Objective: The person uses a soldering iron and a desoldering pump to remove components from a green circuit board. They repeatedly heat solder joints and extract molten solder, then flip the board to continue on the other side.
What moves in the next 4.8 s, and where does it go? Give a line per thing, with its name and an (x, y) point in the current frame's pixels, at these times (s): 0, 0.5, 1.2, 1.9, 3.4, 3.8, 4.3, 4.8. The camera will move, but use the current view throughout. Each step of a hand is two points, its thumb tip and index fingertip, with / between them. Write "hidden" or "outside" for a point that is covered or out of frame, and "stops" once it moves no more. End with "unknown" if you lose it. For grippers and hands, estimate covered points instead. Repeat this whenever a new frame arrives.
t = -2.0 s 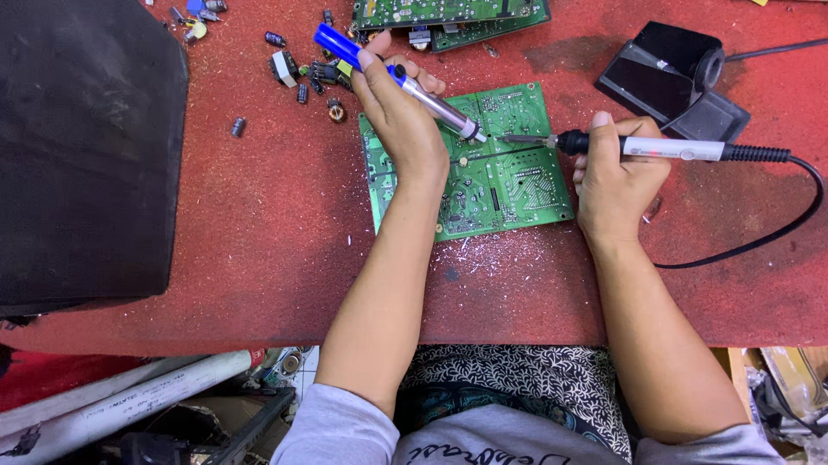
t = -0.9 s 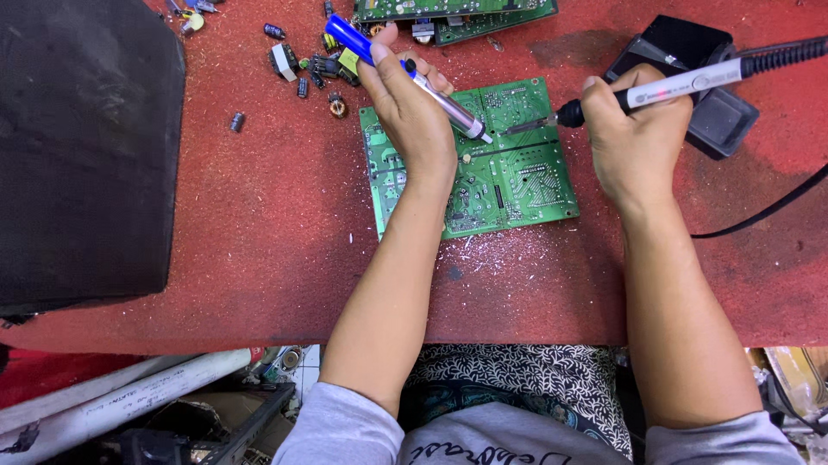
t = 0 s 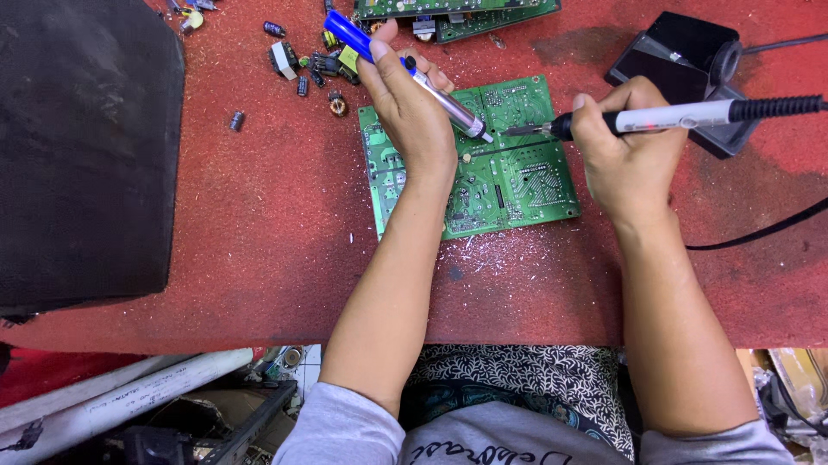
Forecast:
blue and silver desoldering pump: (411, 75) (412, 74) (408, 74) (415, 70) (428, 130) (417, 117) (470, 133) (409, 105)
soldering iron: (640, 120) (639, 107) (647, 68) (652, 92) (670, 100) (661, 102) stops
left hand: (376, 50)/(394, 26) (377, 48)/(397, 26) (368, 52)/(389, 26) (388, 50)/(399, 23) (336, 58)/(426, 125) (392, 72)/(380, 25) (456, 84)/(496, 77) (380, 87)/(384, 54)
right hand: (583, 96)/(602, 126) (579, 85)/(599, 118) (593, 59)/(607, 89) (600, 74)/(616, 107) (622, 74)/(632, 109) (614, 78)/(623, 108) stops

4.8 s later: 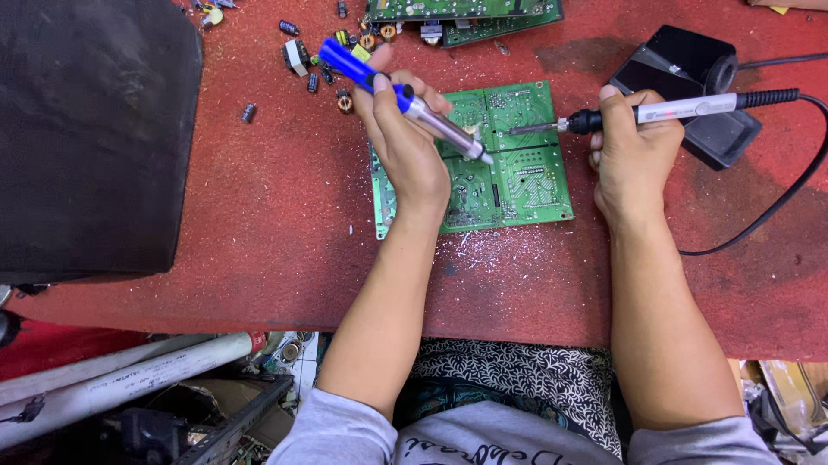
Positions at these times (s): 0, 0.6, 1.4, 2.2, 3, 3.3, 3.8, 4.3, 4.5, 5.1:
blue and silver desoldering pump: (409, 103) (403, 97) (415, 56) (419, 61) (454, 48) (519, 57) (346, 167) (358, 160) (366, 158) (351, 139)
soldering iron: (653, 112) (652, 114) (646, 128) (648, 125) (698, 113) (707, 113) (691, 111) (690, 108) (692, 109) (642, 107)
left hand: (382, 84)/(388, 55) (381, 84)/(380, 53) (388, 39)/(396, 11) (394, 46)/(404, 12) (479, 41)/(463, 9) (541, 62)/(529, 17) (232, 111)/(339, 169) (331, 102)/(341, 38) (348, 94)/(382, 82) (376, 135)/(364, 152)
right hand: (609, 87)/(619, 117) (609, 88)/(618, 117) (597, 103)/(607, 130) (602, 96)/(610, 132) (677, 75)/(677, 117) (687, 73)/(686, 118) (665, 71)/(655, 102) (670, 67)/(655, 99) (673, 70)/(657, 100) (618, 86)/(603, 78)

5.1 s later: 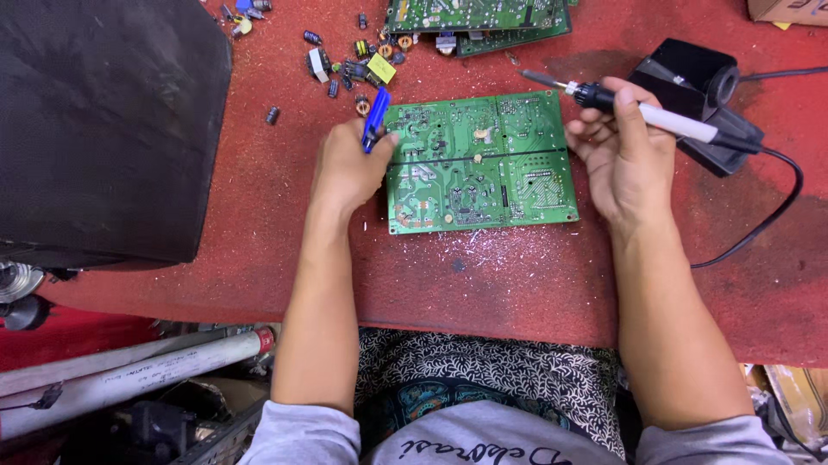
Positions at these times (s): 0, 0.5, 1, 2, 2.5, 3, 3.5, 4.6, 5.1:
green circuit board: (479, 160) (489, 118) (495, 130) (478, 132) (462, 118) (462, 118) (460, 118) (479, 190) (468, 195)
blue and silver desoldering pump: (370, 139) (342, 136) (343, 135) (395, 184) (361, 73) (365, 75) (366, 78) (363, 300) (354, 302)
soldering iron: (647, 114) (702, 100) (728, 92) (726, 109) (668, 124) (590, 123) (568, 135) (683, 130) (655, 131)
left hand: (393, 136)/(381, 152) (381, 118)/(370, 117) (382, 110)/(372, 109) (424, 176)/(423, 174) (422, 63)/(396, 65) (424, 64)/(393, 64) (422, 60)/(399, 52) (430, 268)/(419, 256) (416, 273)/(405, 263)
right hand: (623, 93)/(610, 86) (728, 83)/(697, 78) (774, 78)/(726, 67) (726, 81)/(712, 70) (638, 97)/(663, 75) (506, 177)/(601, 74) (500, 175)/(581, 91) (660, 148)/(664, 117) (616, 157)/(649, 135)

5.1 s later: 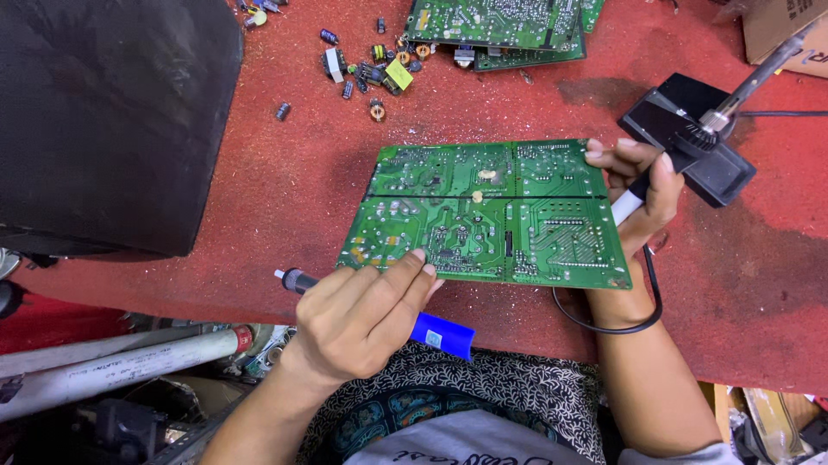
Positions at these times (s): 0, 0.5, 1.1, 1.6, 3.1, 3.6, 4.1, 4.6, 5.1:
blue and silver desoldering pump: (375, 311) (374, 316) (381, 319) (378, 315) (409, 78) (413, 109) (412, 97) (426, 84) (455, 98)
soldering iron: (673, 161) (668, 159) (669, 155) (658, 150) (684, 137) (678, 147) (671, 146) (672, 149) (667, 152)
left hand: (439, 284)/(430, 274) (439, 293)/(430, 280) (443, 293)/(437, 282) (441, 288)/(432, 279) (397, 23)/(398, 25) (409, 62)/(394, 47) (411, 66)/(399, 50) (411, 73)/(414, 53) (444, 79)/(454, 57)
right hand: (631, 182)/(669, 165) (655, 167)/(620, 154) (595, 164)/(663, 161) (643, 151)/(610, 148) (655, 107)/(647, 134) (662, 117)/(640, 144) (653, 117)/(633, 146) (654, 119)/(634, 147) (646, 124)/(637, 149)

